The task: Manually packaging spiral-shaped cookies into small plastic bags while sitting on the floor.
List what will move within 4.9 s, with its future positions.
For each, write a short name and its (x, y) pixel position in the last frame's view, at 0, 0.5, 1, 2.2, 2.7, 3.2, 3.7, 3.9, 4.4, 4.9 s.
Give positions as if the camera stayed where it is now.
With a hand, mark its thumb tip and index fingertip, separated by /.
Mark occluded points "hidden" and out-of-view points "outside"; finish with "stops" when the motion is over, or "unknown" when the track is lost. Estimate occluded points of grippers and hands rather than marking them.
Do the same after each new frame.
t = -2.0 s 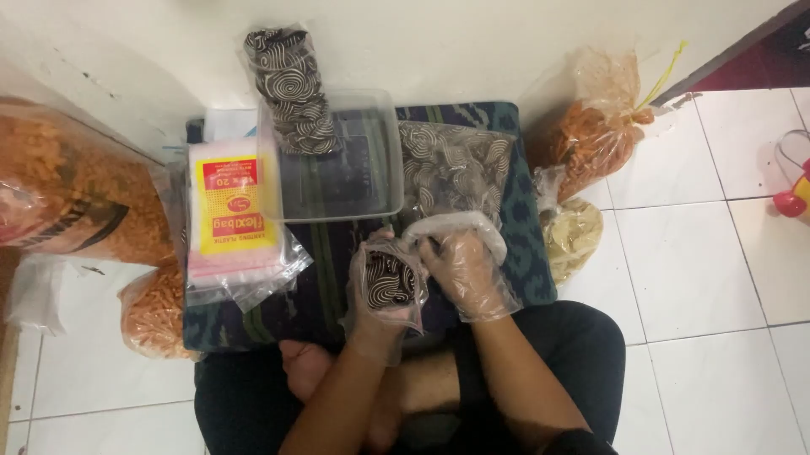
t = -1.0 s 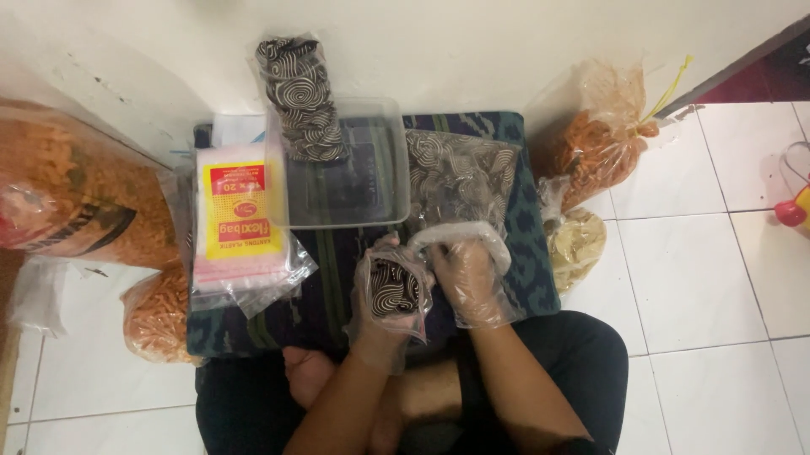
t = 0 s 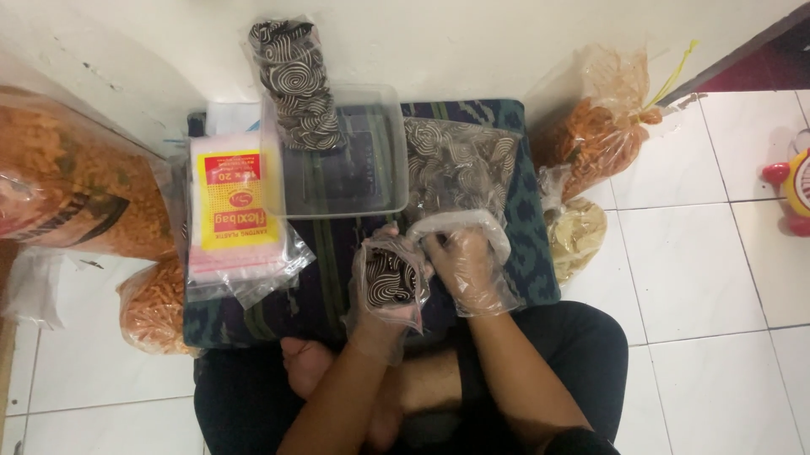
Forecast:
right hand: (424, 231)/(431, 230) (422, 232)/(424, 229) (413, 225)/(419, 227) (420, 233)/(425, 235) (414, 227)/(420, 224) (410, 232)/(415, 222) (416, 229)/(422, 222) (406, 236)/(414, 232) (411, 233)/(421, 231) (405, 236)/(416, 238)

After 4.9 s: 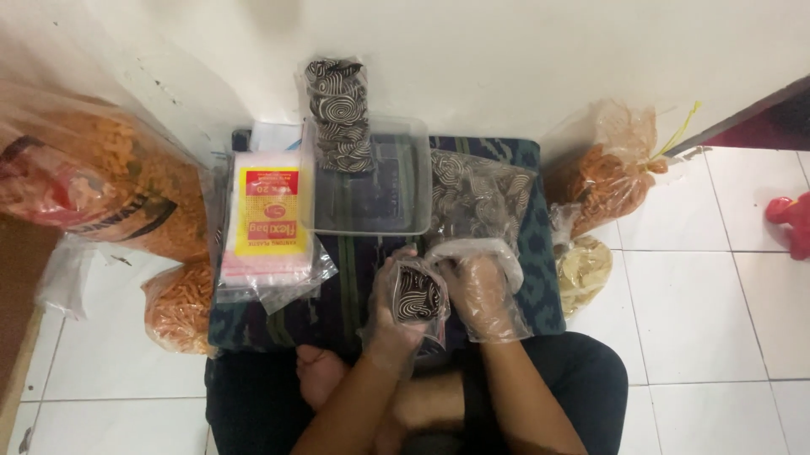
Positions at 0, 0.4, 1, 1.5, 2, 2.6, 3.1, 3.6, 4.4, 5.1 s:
small clear bag of spiral cookies: (416, 294) (419, 279) (426, 279) (425, 273) (417, 274) (423, 268) (416, 271) (415, 270) (426, 279) (428, 279)
left hand: (387, 261)/(409, 255) (388, 254)/(410, 252) (396, 251)/(411, 254) (395, 245)/(410, 250) (395, 245)/(410, 251) (398, 240)/(408, 248) (397, 242)/(408, 253) (399, 245)/(411, 253) (401, 254)/(409, 265) (401, 252)/(412, 258)
right hand: (425, 256)/(434, 259) (443, 264)/(450, 267) (453, 256)/(454, 249) (494, 263)/(496, 247) (446, 277)/(445, 263) (440, 266)/(454, 261) (446, 260)/(451, 259) (440, 253)/(441, 252) (437, 256)/(450, 249) (431, 235)/(438, 257)

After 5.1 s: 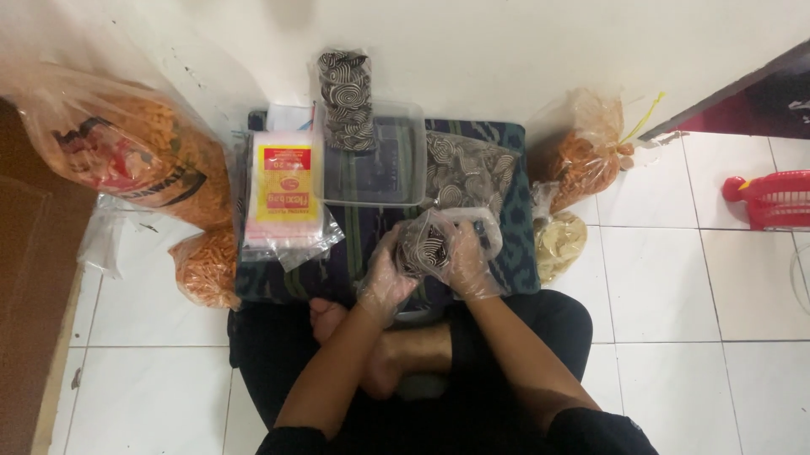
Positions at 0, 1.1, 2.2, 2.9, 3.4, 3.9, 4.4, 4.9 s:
small clear bag of spiral cookies: (425, 246) (423, 249) (425, 248) (422, 244) (411, 249) (422, 261) (410, 244) (396, 229)
left hand: (402, 223)/(412, 228) (402, 222)/(411, 225) (406, 220)/(411, 228) (400, 219)/(412, 224) (402, 223)/(408, 230) (408, 228)/(415, 229) (454, 271)/(401, 220) (428, 240)/(404, 217)
right hand: (429, 208)/(434, 228) (427, 204)/(435, 213) (450, 225)/(450, 227) (486, 229)/(492, 229) (420, 241)/(420, 234) (448, 230)/(441, 207) (440, 214)/(446, 201) (439, 202)/(433, 225)

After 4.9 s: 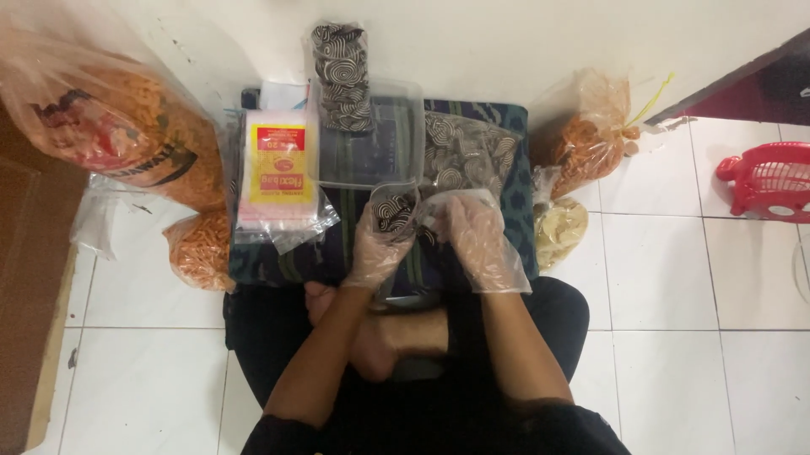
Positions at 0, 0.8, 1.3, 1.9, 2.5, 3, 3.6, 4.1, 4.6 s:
small clear bag of spiral cookies: (394, 214) (412, 220) (412, 221) (410, 221) (411, 221) (410, 220) (411, 219) (404, 213) (388, 217)
left hand: (426, 225)/(401, 201) (432, 245)/(413, 204) (435, 249)/(415, 210) (429, 244)/(415, 213) (431, 246)/(414, 211) (430, 245)/(415, 210) (432, 244)/(415, 210) (427, 236)/(410, 204) (418, 234)/(398, 209)
right hand: (437, 185)/(431, 209) (428, 211)/(438, 207) (448, 202)/(449, 197) (451, 197)/(449, 197) (483, 208)/(487, 191) (468, 212)/(465, 215) (436, 199)/(437, 196) (446, 204)/(449, 212) (456, 224)/(446, 225)

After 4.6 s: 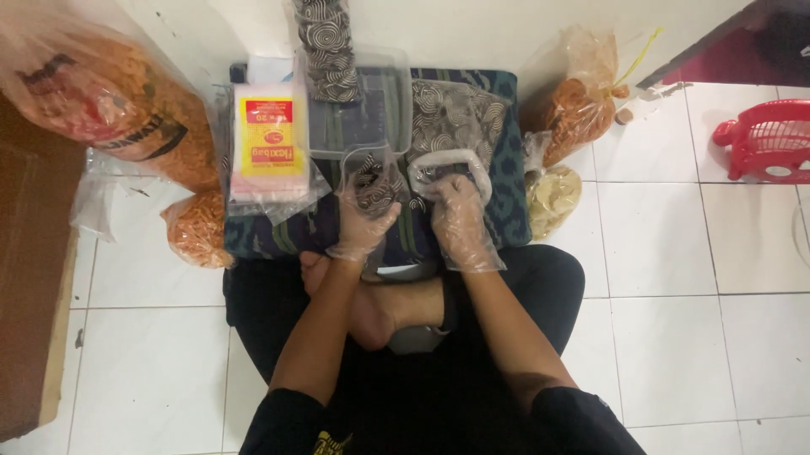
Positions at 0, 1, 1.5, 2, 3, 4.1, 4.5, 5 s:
small clear bag of spiral cookies: (372, 185) (383, 191) (382, 189) (381, 197) (389, 190) (400, 191) (403, 188) (407, 173)
left hand: (402, 200)/(381, 176) (406, 209)/(387, 183) (404, 211)/(386, 184) (408, 213)/(390, 186) (409, 209)/(391, 179) (418, 207)/(397, 175) (421, 209)/(399, 175) (426, 197)/(405, 165)
right hand: (441, 190)/(431, 191) (412, 195)/(418, 195) (434, 198)/(432, 190) (391, 173)/(388, 176) (429, 184)/(429, 175) (415, 178)/(420, 148) (419, 176)/(429, 147) (413, 149)/(431, 128)

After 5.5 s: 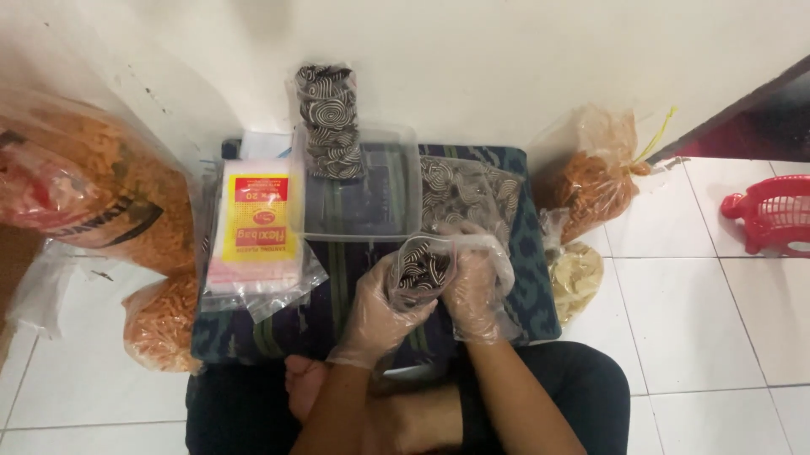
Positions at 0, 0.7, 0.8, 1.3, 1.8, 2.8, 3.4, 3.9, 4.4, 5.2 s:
left hand: (443, 297)/(416, 258) (446, 309)/(427, 272) stops
right hand: (427, 256)/(438, 230) (441, 250)/(452, 218) (448, 245)/(459, 208) (460, 241)/(447, 209) (455, 237)/(443, 220) (466, 269)/(468, 275) (440, 260)/(444, 255) (418, 249)/(422, 234) (430, 249)/(431, 239) (433, 245)/(426, 240)

